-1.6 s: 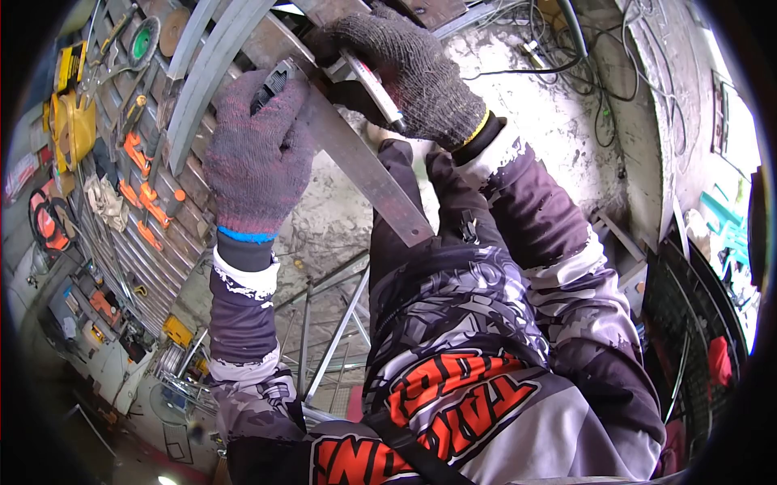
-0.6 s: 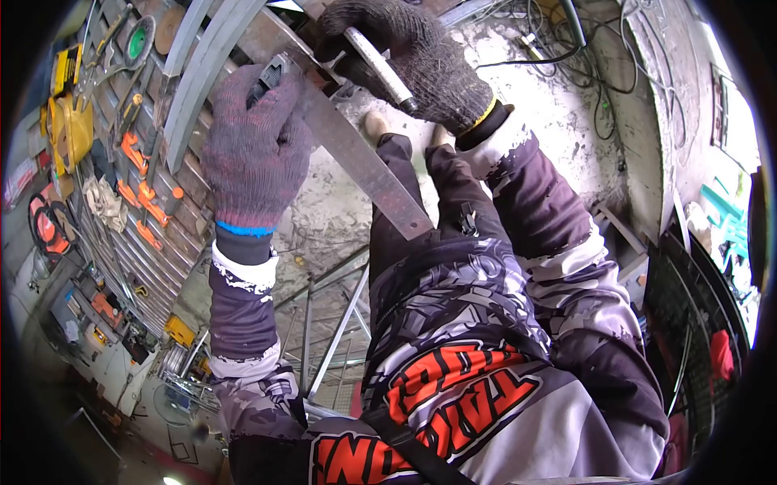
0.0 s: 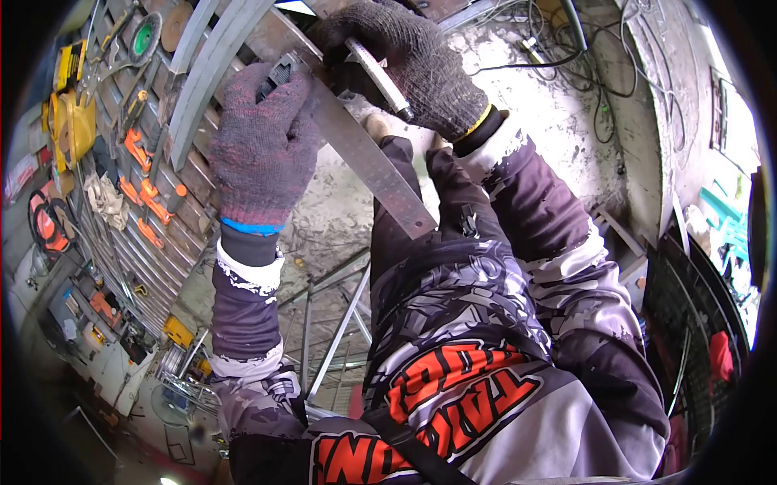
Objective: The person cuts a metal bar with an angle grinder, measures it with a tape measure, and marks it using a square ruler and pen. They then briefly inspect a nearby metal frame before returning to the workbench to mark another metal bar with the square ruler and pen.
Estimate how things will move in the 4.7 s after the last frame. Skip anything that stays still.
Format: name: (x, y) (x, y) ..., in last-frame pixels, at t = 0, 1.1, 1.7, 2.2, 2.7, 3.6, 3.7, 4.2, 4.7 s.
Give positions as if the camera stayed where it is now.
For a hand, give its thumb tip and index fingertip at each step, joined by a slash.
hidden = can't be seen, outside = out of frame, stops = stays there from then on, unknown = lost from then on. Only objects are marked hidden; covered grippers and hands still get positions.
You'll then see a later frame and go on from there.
white marker pen: (379, 79) (462, 170) (385, 77) (456, 106) (380, 107) (402, 120) (388, 104) hidden hidden
left hand: (302, 110)/(304, 75) (298, 110)/(309, 76) (306, 111)/(309, 73) (308, 112)/(310, 75) (316, 115)/(311, 73) (312, 121)/(308, 74) (312, 120)/(308, 72) (304, 76)/(292, 56) (316, 82)/(307, 76)
right hand: (335, 68)/(330, 37) (417, 150)/(412, 121) (342, 74)/(341, 44) (410, 93)/(404, 73) (342, 114)/(356, 85) (358, 127)/(371, 102) (350, 110)/(356, 80) (396, 57)/(383, 31) (370, 138)/(341, 87)

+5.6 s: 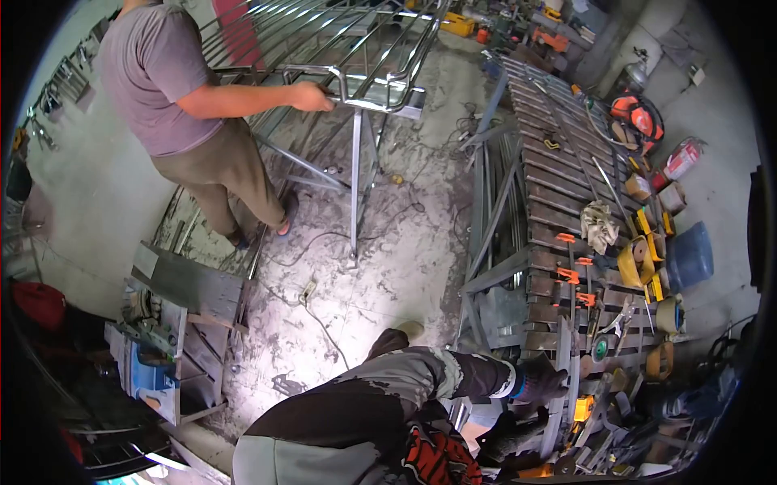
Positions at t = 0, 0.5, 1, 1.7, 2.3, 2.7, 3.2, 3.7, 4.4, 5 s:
steel try square with black handle: hidden (539, 392) (509, 358) (348, 318) (353, 321) (407, 303) (488, 341) (553, 392) hidden hidden
white marker pen: hidden (534, 419) (503, 412) (431, 344) (425, 321) (443, 303) (535, 388) (564, 435) hidden hidden
metal sawhorse: (358, 121) (358, 121) (358, 121) (358, 121) (358, 121) (358, 121) (358, 121) (358, 121) (358, 121) (307, 84)
left hand: (544, 393)/(559, 387) (533, 374)/(557, 361) (461, 373)/(463, 367) (362, 322)/(364, 325) (372, 324)/(379, 322) (391, 302)/(392, 291) (465, 328)/(463, 319) (557, 370)/(562, 366) (500, 262)/(501, 259) (319, 86)/(320, 94)
right hand: (513, 418)/(542, 408) (519, 410)/(546, 408) (487, 403)/(512, 392) (431, 352)/(437, 340) (423, 320)/(427, 316) (420, 289)/(438, 290) (534, 365)/(544, 367) (555, 438)/(576, 429) (573, 377)/(593, 368) (416, 90)/(429, 99)

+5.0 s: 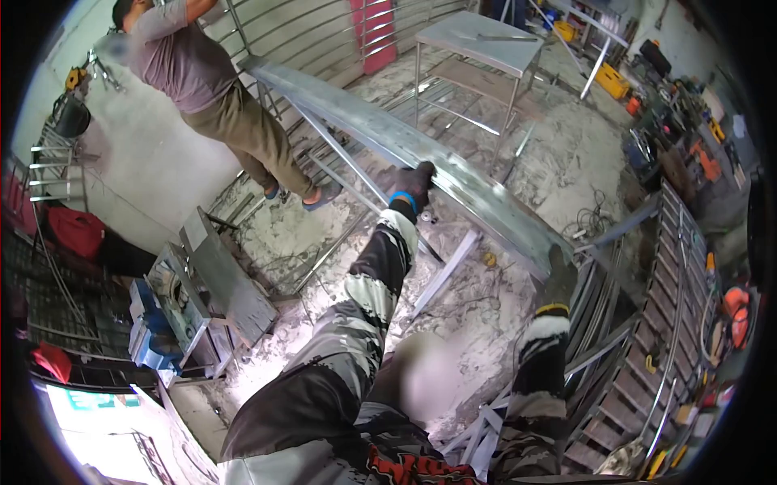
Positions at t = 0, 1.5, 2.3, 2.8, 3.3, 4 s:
metal sawhorse: (413, 155) (411, 115) (436, 97) (458, 95) (575, 455) (575, 455)
left hand: (430, 165)/(428, 176) (449, 147)/(438, 158) (473, 195)/(455, 188) (434, 329)/(431, 330) (440, 322)/(442, 324) (487, 474)/(490, 475)
right hand: (557, 245)/(566, 252) (559, 246)/(562, 253) (575, 229)/(580, 239) (601, 240)/(597, 246) (530, 370)/(534, 366) outside

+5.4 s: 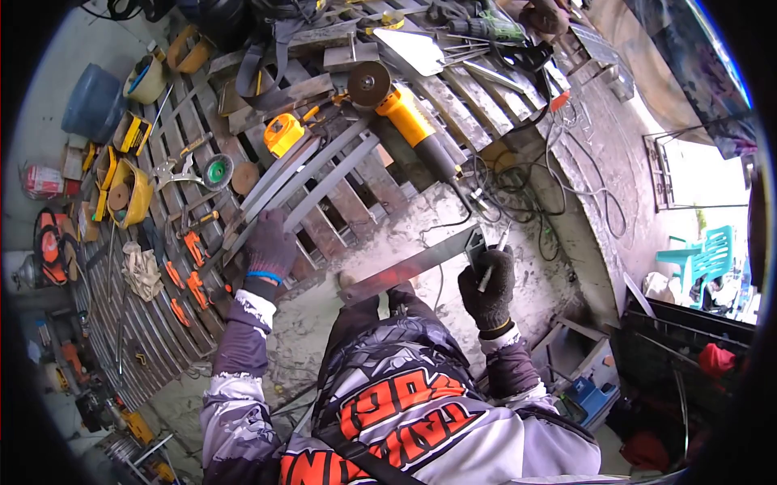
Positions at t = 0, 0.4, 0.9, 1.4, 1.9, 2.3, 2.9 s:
steel try square with black handle: (427, 258) (419, 249) (396, 266) (393, 271) (374, 268) (391, 275) (412, 273)
white marker pen: (492, 264) (494, 236) (476, 248) (473, 258) (453, 253) (467, 265) (476, 279)
long flat metal bar: (318, 192) (292, 235) (292, 235) (292, 235) (292, 235) (291, 238) (300, 179)
short flat metal bar: (285, 176) (285, 176) (286, 178) (272, 183) (264, 234) (311, 261) (308, 218)
left hand: (287, 232)/(283, 215) (278, 254)/(273, 244) (257, 210)/(248, 198) (248, 222)/(237, 204) (223, 280)/(213, 269) (284, 291)/(275, 280) (285, 249)/(282, 245)
right hand: (471, 271)/(482, 259) (472, 245)/(478, 232) (459, 261)/(462, 249) (453, 270)/(461, 256) (435, 265)/(442, 250) (450, 274)/(455, 258) (459, 285)/(467, 269)

